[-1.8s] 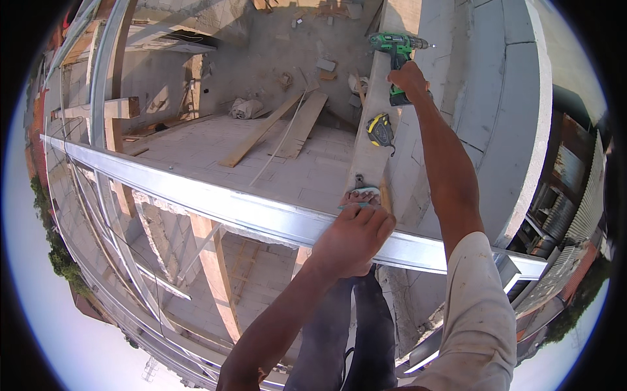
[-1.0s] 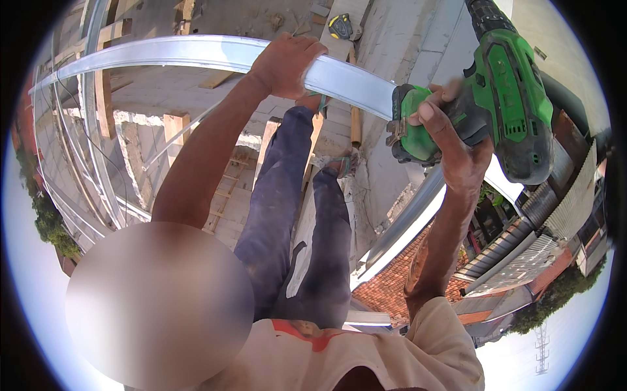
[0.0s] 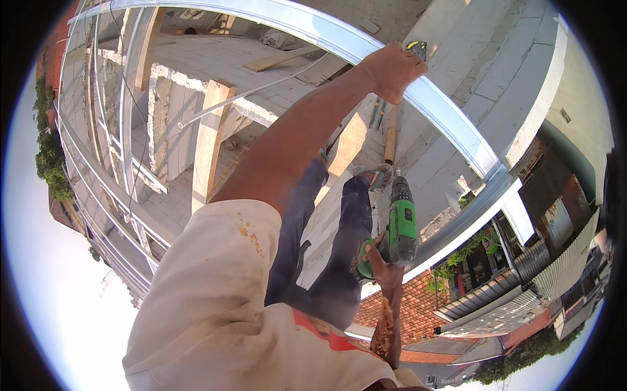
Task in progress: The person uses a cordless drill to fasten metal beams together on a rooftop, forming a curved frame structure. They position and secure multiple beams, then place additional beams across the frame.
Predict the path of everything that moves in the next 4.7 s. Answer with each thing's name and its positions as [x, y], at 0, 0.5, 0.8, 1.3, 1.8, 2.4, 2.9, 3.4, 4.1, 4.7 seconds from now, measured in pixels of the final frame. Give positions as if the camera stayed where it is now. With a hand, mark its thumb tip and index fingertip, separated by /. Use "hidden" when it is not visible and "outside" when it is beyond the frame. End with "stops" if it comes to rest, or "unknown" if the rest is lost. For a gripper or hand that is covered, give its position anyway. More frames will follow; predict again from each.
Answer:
green cordless drill: [399, 230] [384, 234] [365, 198] [358, 162] [330, 91] [322, 85] [316, 98] [270, 116] [237, 152] [210, 135]
left hand: [396, 90]/[417, 73] [409, 93]/[422, 81] [406, 98]/[418, 81] [402, 96]/[415, 83] [404, 103]/[418, 83] [405, 90]/[431, 65] [354, 95]/[365, 82] [300, 108]/[303, 100] [233, 157]/[236, 154] [202, 141]/[207, 138]
right hand: [368, 246]/[375, 242] [369, 262]/[372, 255] [369, 232]/[383, 219] [364, 192]/[382, 175] [353, 125]/[362, 112] [333, 101]/[340, 89] [336, 112]/[345, 97] [332, 109]/[326, 96] [326, 123]/[319, 112] [335, 131]/[331, 120]

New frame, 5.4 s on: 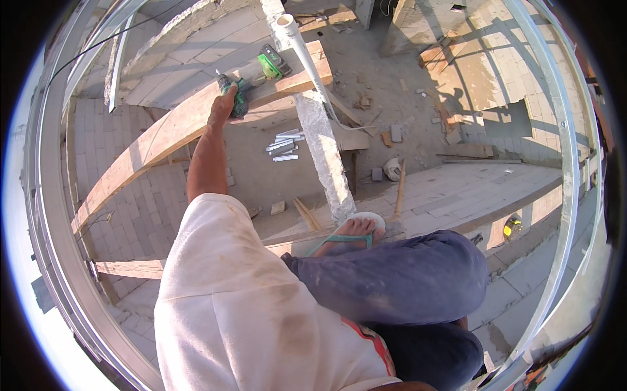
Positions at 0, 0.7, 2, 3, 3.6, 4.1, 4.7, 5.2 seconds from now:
long silver metal beam with short crosspiece: [568, 147] [568, 147] [528, 65] [537, 222] [544, 241] [544, 243] [538, 244] [553, 140]
left hand: [235, 84]/[239, 103] [245, 112]/[238, 99] [525, 120]/[500, 100] [555, 91]/[551, 92] [559, 101]/[554, 95] [562, 107]/[559, 102] [559, 106]/[564, 105] [573, 142]/[578, 137]
right hand: [415, 267]/[418, 250] [429, 253]/[433, 235] [514, 304]/[550, 288] [519, 347]/[539, 360] [459, 389]/outside [453, 387]/outside [441, 368]/[431, 376] [433, 362]/[430, 365]

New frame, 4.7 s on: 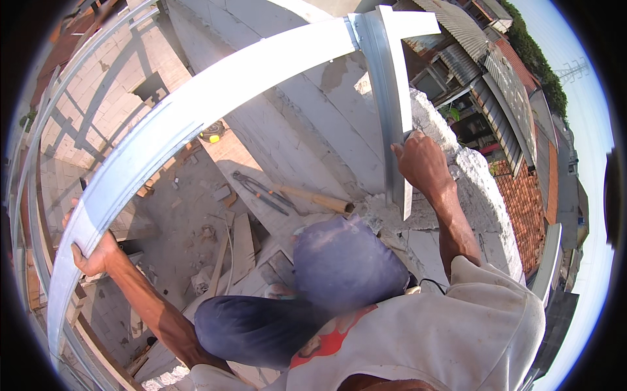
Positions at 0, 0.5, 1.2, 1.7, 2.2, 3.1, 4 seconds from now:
long silver metal beam with short crosspiece: [186, 112] [90, 215] [77, 237] [72, 258] [76, 269] [65, 283] [111, 155]
left hand: [73, 245]/[66, 216] [74, 237]/[67, 209] [77, 245]/[64, 216] [73, 244]/[69, 221] [84, 225]/[85, 208] [166, 372]/[160, 366] outside
right hand: [393, 146]/[410, 148] [393, 146]/[400, 143] [379, 142]/[387, 132] [403, 140]/[411, 120] [353, 94]/[371, 59] [171, 144]/[122, 134] [169, 117]/[122, 116]

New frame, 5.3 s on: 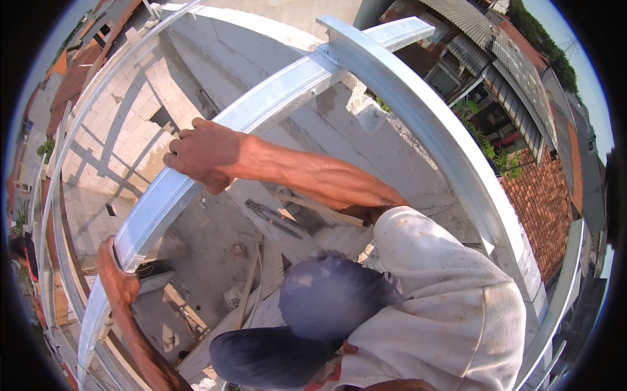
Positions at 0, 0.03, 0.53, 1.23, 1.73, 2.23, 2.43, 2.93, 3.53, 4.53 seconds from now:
long silver metal beam with short crosspiece: [235, 122] [236, 124] [259, 151] [271, 160] [156, 262] [123, 325] [121, 331] [137, 299] stops
left hand: [127, 263]/[112, 237] [127, 265]/[113, 239] [140, 294]/[122, 265] [149, 296]/[129, 266] [150, 280]/[133, 254] [174, 343]/[150, 344] [175, 348]/[152, 348] outside outside outside
right hand: [214, 173]/[187, 163] [215, 176]/[188, 164] [228, 206]/[205, 191] [230, 201]/[204, 189] [246, 231]/[189, 189] [236, 227]/[179, 199] [231, 221]/[179, 201] [226, 226]/[183, 202] [242, 231]/[209, 207] [259, 218]/[225, 193]

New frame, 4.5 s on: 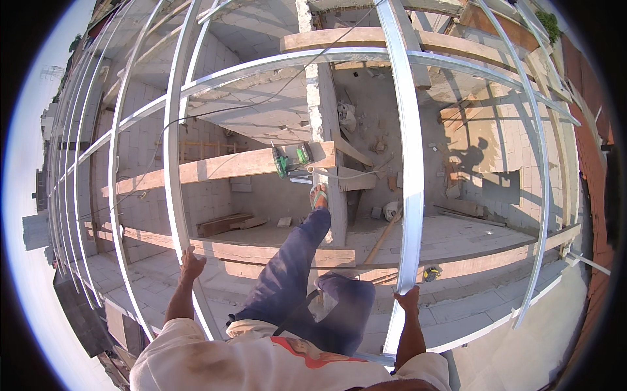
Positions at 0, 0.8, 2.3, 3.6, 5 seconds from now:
left hand: [206, 260]/[194, 247] [189, 206]/[185, 208] [186, 198]/[191, 204] [197, 138]/[185, 137] [202, 79]/[193, 79]
right hand: [393, 293]/[416, 282] [423, 218]/[433, 208] [430, 244]/[436, 242] [404, 103]/[427, 91] [389, 87]/[398, 95]

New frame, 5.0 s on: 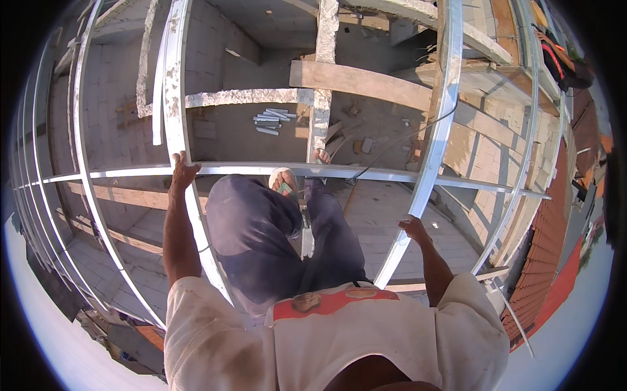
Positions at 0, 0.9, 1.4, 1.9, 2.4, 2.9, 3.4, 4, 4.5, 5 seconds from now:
left hand: [199, 165]/[181, 152] [225, 156]/[204, 153] [214, 135]/[190, 133] [214, 137]/[191, 136] [218, 132]/[194, 134] [211, 131]/[188, 132] [196, 50]/[175, 49] [205, 34]/[191, 40] [248, 4]/[234, 13] outside
right hand: [397, 223]/[401, 219] [414, 257]/[419, 247] [435, 182]/[436, 179] [452, 164]/[454, 160] [448, 176]/[450, 173] [421, 138]/[423, 134] [434, 75]/[434, 75] [470, 50]/[470, 58] [465, 32]/[468, 40] outside

